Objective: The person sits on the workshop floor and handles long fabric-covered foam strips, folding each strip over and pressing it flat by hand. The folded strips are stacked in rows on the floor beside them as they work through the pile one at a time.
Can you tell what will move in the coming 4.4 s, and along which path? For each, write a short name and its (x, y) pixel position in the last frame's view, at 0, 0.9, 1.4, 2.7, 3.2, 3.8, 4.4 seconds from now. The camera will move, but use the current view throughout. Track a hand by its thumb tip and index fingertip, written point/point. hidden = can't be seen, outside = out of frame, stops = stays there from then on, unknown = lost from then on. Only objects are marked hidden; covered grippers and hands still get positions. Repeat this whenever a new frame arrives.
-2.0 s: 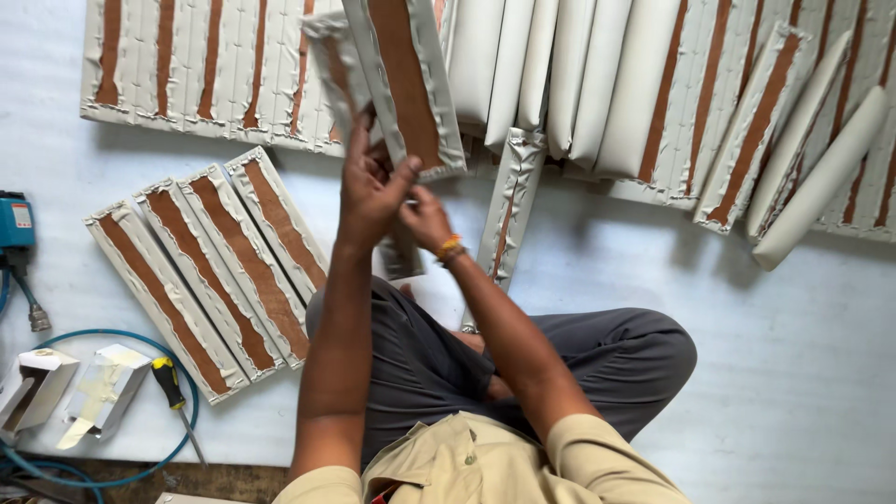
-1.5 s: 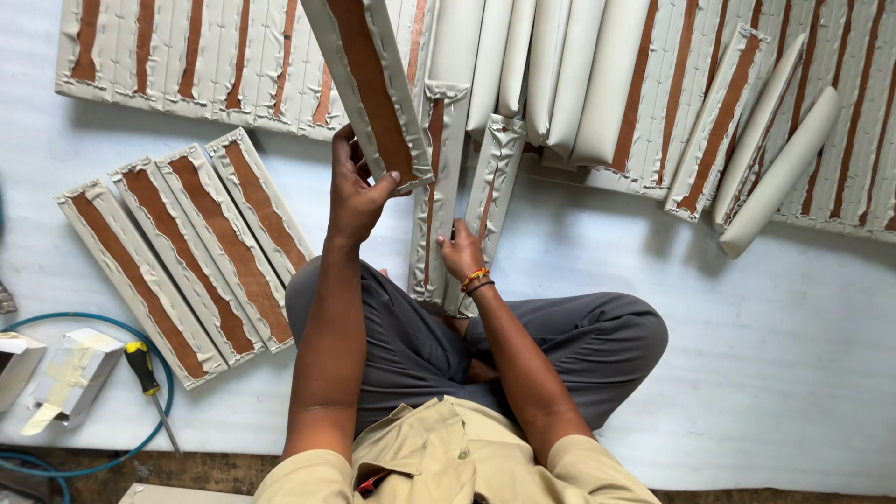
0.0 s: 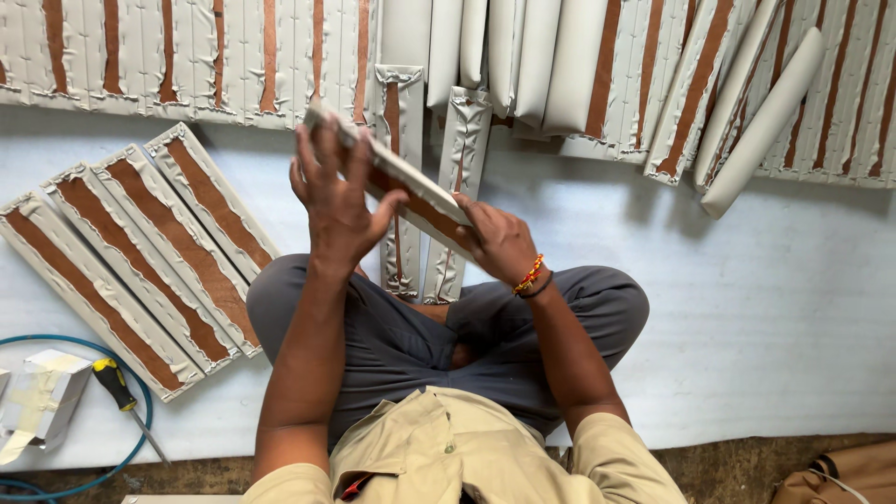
grey padded strip with wide brown stripe: (406, 189) (345, 154) stops
long grey padded strip with narrow seam: hidden hidden hidden (390, 97) (436, 114) (452, 125) (482, 120)
left hand: (399, 200)/(362, 139) (357, 174)/(343, 161) (355, 152)/(324, 136) (379, 125)/(395, 104) (439, 157)/(426, 121) (447, 192)/(437, 121) (454, 200)/(447, 134)
right hand: (459, 229)/(455, 194) (486, 186)/(486, 171) (505, 161)/(507, 149) (436, 240)/(446, 214) (440, 209)/(458, 179) (467, 209)/(476, 180) (475, 162)/(495, 133)

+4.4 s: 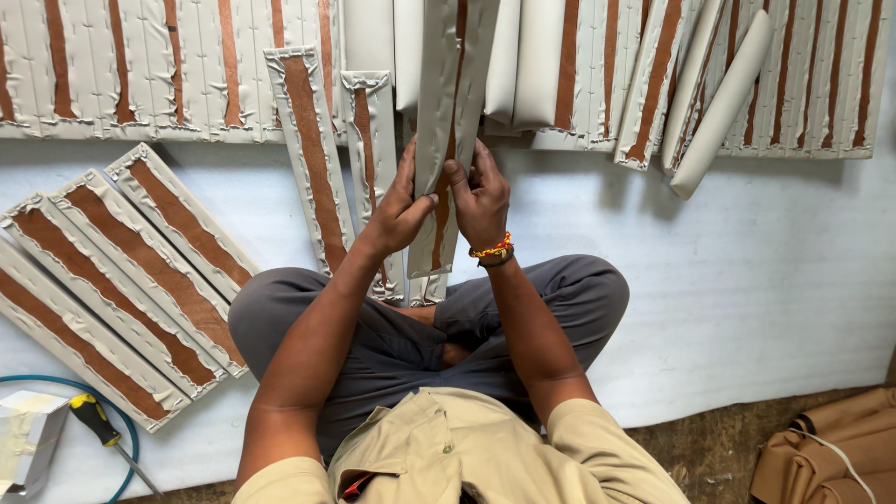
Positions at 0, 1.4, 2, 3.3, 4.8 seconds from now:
long grey padded strip with narrow seam: (451, 119) (464, 99) (521, 128) (219, 156) (225, 166)
left hand: (430, 200)/(417, 135) (429, 175)/(421, 161) (450, 205)/(445, 179) (226, 162)/(193, 159) (389, 159)/(374, 144)
right hand: (447, 162)/(464, 132) (456, 179)/(451, 158) (483, 194)/(489, 201) (458, 238)/(455, 230) (423, 58)/(456, 52)

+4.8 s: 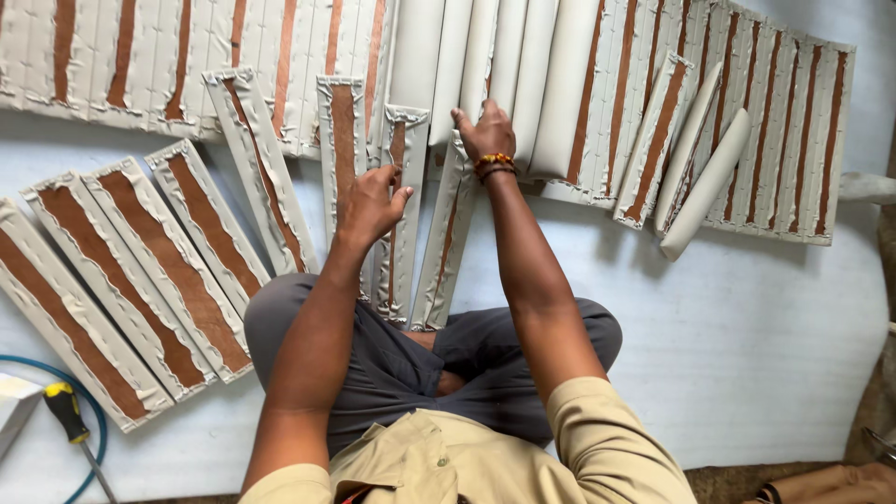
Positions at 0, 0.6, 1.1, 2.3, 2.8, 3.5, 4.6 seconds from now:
grey padded strip with brown stripe: (476, 63) (404, 140) (427, 139) (630, 151) (621, 147) (619, 138) (619, 138)
grey padded strip with brown stripe: hidden hidden hidden hidden hidden (477, 75) (449, 164)
left hand: (412, 187)/(400, 173) (381, 143)/(403, 146) (389, 158)/(415, 168) (439, 220)/(432, 198) (406, 194)/(395, 179) (415, 209)/(376, 140) (463, 202)/(450, 186)
right hand: (455, 104)/(484, 103) (391, 289)/(405, 261) (440, 275)/(453, 255) (610, 195)/(622, 183) (621, 172)/(633, 162) (457, 92)/(476, 68) (480, 244)/(482, 216)

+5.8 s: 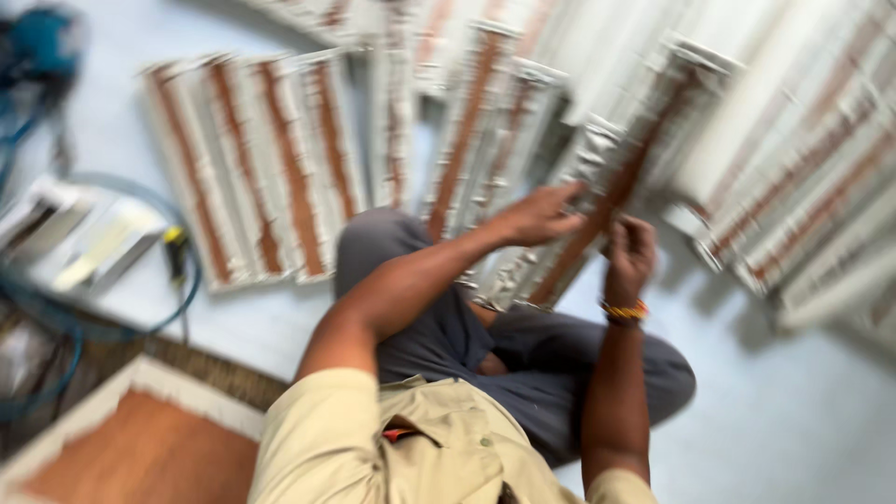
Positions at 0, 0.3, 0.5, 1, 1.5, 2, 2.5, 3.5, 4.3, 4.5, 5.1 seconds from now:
grey padded strip with brown stripe: (630, 175) (662, 152) (667, 132) (581, 77) (544, 62) (562, 77) (563, 57) (299, 94) (293, 115) (284, 130) (264, 158)
grey padded strip with long brown stripe: (189, 179) (189, 179) (189, 179) (189, 179) (189, 179) (189, 179) (189, 179) (189, 179) (185, 176) (170, 173) (198, 229)
grey padded strip with wavy brown stripe: (244, 168) (244, 168) (244, 168) (244, 168) (244, 168) (244, 168) (271, 173) (270, 153) (244, 151) (223, 153) (231, 180)
left hand: (581, 220)/(584, 182) (604, 195)/(622, 151) (607, 158)/(621, 109) (547, 122)/(521, 63) (482, 135)/(463, 79) (494, 140)/(460, 84) (362, 203)/(314, 190) (306, 215)/(280, 182) (277, 216)/(241, 187) (269, 205)/(230, 184) (290, 178)/(260, 162)
right hand: (617, 225)/(619, 221) (637, 210)/(631, 206) (643, 177)/(641, 171) (570, 121)/(570, 105) (517, 129)/(513, 115) (540, 126)/(537, 112) (560, 99)/(553, 93) (330, 108)/(340, 107) (310, 131)/(326, 135) (297, 153)/(312, 158) (315, 138)/(315, 125)

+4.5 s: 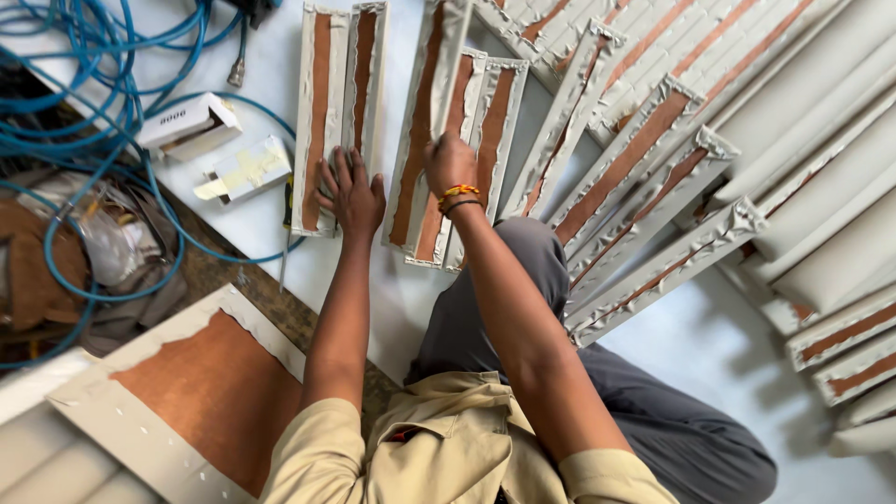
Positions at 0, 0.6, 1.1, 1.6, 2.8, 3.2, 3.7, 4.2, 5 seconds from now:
grey padded strip with brown stripe: (431, 112) (400, 136) stops
grey padded strip with brown stripe: hidden hidden (852, 183) (880, 190) (717, 259) (712, 259) (715, 261) (715, 258) (870, 387)
grey padded strip with long brown stripe: (321, 119) (344, 181) stops
grey padded strip with wavy brown stripe: (364, 115) (363, 140) stops
left hand: (381, 174)/(354, 143) (422, 158)/(399, 134) (725, 228)/(725, 203) (687, 225)/(686, 206) (661, 291)/(684, 257) (655, 292)/(677, 259) (657, 299)/(675, 264) (658, 301)/(673, 265) (655, 277)/(659, 250)
right hand: (433, 136)/(441, 144) (471, 132)/(473, 119) (776, 212)/(823, 226) (838, 232)/(827, 225) (667, 300)/(673, 304) (673, 307)/(669, 297) (673, 300)/(670, 302) (676, 304)/(674, 294) (808, 413)/(822, 411)

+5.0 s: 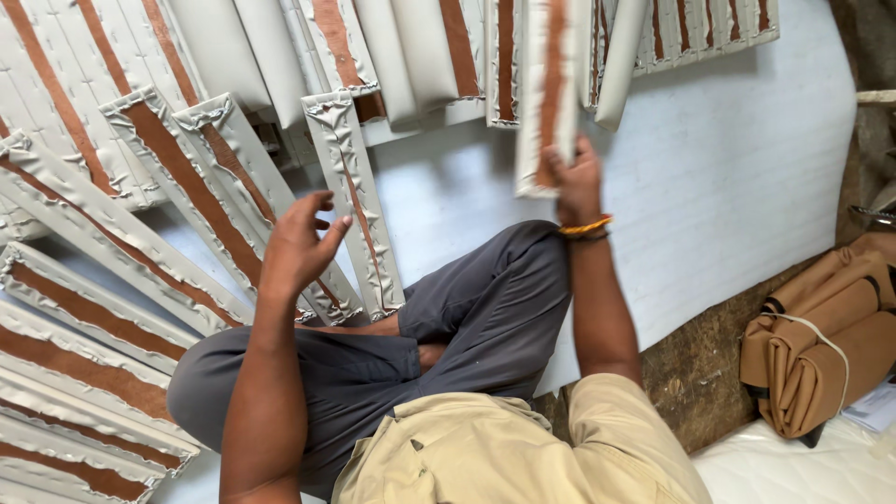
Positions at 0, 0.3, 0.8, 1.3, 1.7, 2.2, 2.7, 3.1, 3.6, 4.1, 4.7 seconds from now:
grey padded strip with brown stripe: (552, 84) (656, 9) outside (611, 57) stops
grey padded strip with brown stripe: (336, 35) (336, 35) (336, 35) outside outside (123, 83) outside outside outside outside outside
left hand: (350, 219)/(330, 195) (354, 226)/(337, 203) (360, 237)/(344, 219) (365, 233)/(349, 217) (358, 183)/(333, 159) (273, 167)/(209, 109) outside (14, 466)/outside (12, 485)/outside outside (263, 165)/(241, 150)
right hand: (548, 148)/(556, 132) (648, 74)/(677, 60) (617, 61)/(636, 40) (315, 49)/outside outside (410, 161)/(401, 149) (391, 241)/(384, 227) (391, 251)/(384, 237) (390, 255)/(385, 241) (381, 169)/(376, 164) (363, 45)/outside

